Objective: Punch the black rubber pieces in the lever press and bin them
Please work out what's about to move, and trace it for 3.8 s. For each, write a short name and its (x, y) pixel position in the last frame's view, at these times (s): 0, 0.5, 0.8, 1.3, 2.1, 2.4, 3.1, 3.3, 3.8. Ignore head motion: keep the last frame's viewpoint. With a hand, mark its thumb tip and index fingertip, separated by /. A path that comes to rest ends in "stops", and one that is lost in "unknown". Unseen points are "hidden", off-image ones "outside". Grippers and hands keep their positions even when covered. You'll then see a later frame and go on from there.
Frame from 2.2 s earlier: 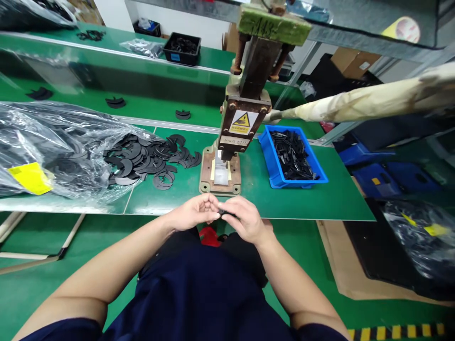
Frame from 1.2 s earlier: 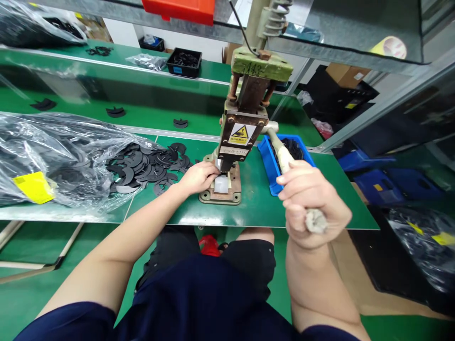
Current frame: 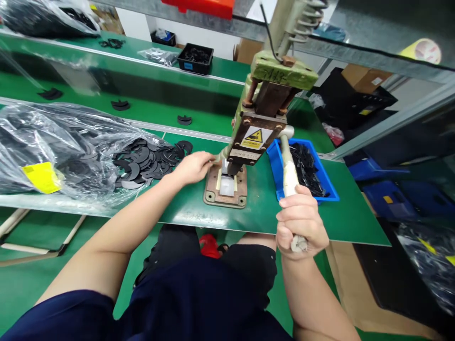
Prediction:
black crescent piece: hidden hidden hidden hidden (191, 184) (192, 185) (211, 173) (220, 167) (224, 167)
left hand: (211, 164)/(215, 162) (205, 172)/(204, 158) (204, 169)/(206, 158) (196, 184)/(195, 177) (191, 189)/(193, 178) (189, 191)/(192, 183) (214, 175)/(205, 174) (224, 171)/(215, 168) (232, 173)/(224, 170)

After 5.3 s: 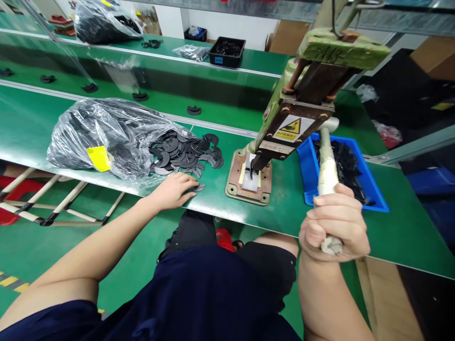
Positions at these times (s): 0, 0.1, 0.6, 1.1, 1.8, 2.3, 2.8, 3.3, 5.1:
tape-wrapped press lever: (328, 177) (328, 177) (326, 177) (327, 178) (328, 178) (336, 175) outside stops
narrow black rubber strip: (251, 172) (251, 172) (251, 172) (251, 172) (251, 172) (251, 173) (243, 187) (249, 210) (220, 115)
black crescent piece: hidden hidden hidden hidden hidden hidden (250, 189) (258, 210) hidden
black crescent piece: (197, 189) (200, 194) (212, 182) (243, 166) (243, 166) (243, 167) (233, 186) (239, 204) hidden
left hand: (195, 194)/(199, 186) (199, 205)/(203, 191) (215, 183)/(215, 186) (251, 167)/(242, 168) (249, 168)/(239, 168) (252, 168)/(242, 170) (243, 180)/(231, 185) (252, 202)/(239, 205) (230, 157)/(228, 158)
right hand: (309, 223)/(313, 228) (310, 223)/(312, 227) (311, 222)/(314, 228) (311, 223)/(312, 228) (312, 224)/(313, 230) (339, 226)/(336, 221) (269, 190)/(277, 177) (245, 206)/(248, 205) (333, 194)/(335, 189)

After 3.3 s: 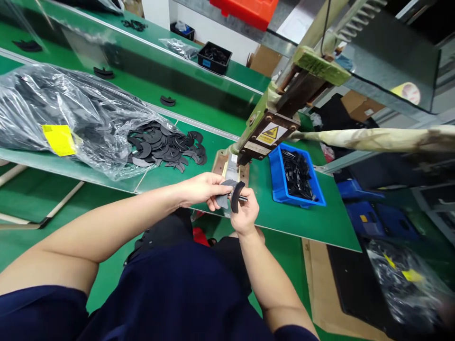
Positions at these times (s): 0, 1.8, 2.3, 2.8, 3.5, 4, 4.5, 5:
narrow black rubber strip: (237, 197) (216, 110) stops
narrow black rubber strip: hidden hidden hidden hidden (293, 193) (247, 214) (243, 216) (237, 204)
left hand: (240, 190)/(226, 194) (216, 153)/(214, 155) (211, 180)/(208, 183) (211, 185)/(208, 187) (217, 189)/(214, 187) (241, 218)/(244, 208) (236, 219)/(242, 207) (228, 204)/(232, 202)
right hand: (230, 197)/(232, 196) (294, 190)/(295, 187) (288, 180)/(291, 181) (285, 180)/(291, 177) (300, 198)/(297, 193) (253, 222)/(254, 214) (246, 220)/(248, 213) (245, 214)/(247, 204)

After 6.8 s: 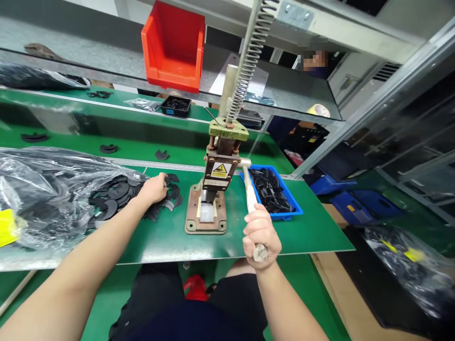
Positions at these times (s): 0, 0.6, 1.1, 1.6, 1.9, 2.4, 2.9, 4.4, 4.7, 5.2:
black crescent piece: (168, 181) (181, 208) (198, 201) (199, 199) (200, 197) (199, 196) (200, 197) hidden hidden hidden
left hand: (167, 188)/(168, 179) (183, 209)/(180, 206) (204, 195)/(197, 198) unknown

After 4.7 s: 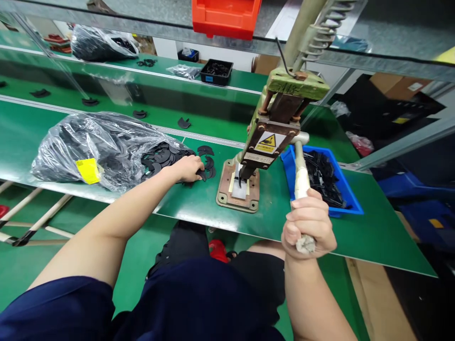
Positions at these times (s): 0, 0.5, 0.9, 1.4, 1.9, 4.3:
narrow black rubber strip: (240, 181) (240, 181) (240, 181) (240, 181) (240, 181) (230, 217)
black crescent piece: (203, 169) (206, 167) (217, 176) (231, 176) (232, 176) (223, 218)
left hand: (200, 179)/(203, 171) (203, 171)/(204, 169) (218, 179)/(215, 179) (236, 176)/(230, 177) (237, 177)/(231, 178) (231, 210)/(217, 203)

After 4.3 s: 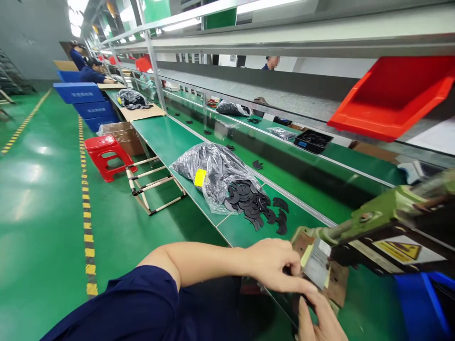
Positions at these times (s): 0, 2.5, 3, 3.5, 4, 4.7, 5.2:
narrow black rubber strip: (297, 303) (284, 188) stops
left hand: (316, 299)/(293, 275) (278, 264)/(266, 263) (278, 257)/(267, 259) (278, 265)/(266, 264) (278, 269)/(265, 268) (274, 267)/(263, 263) (280, 258)/(268, 260)

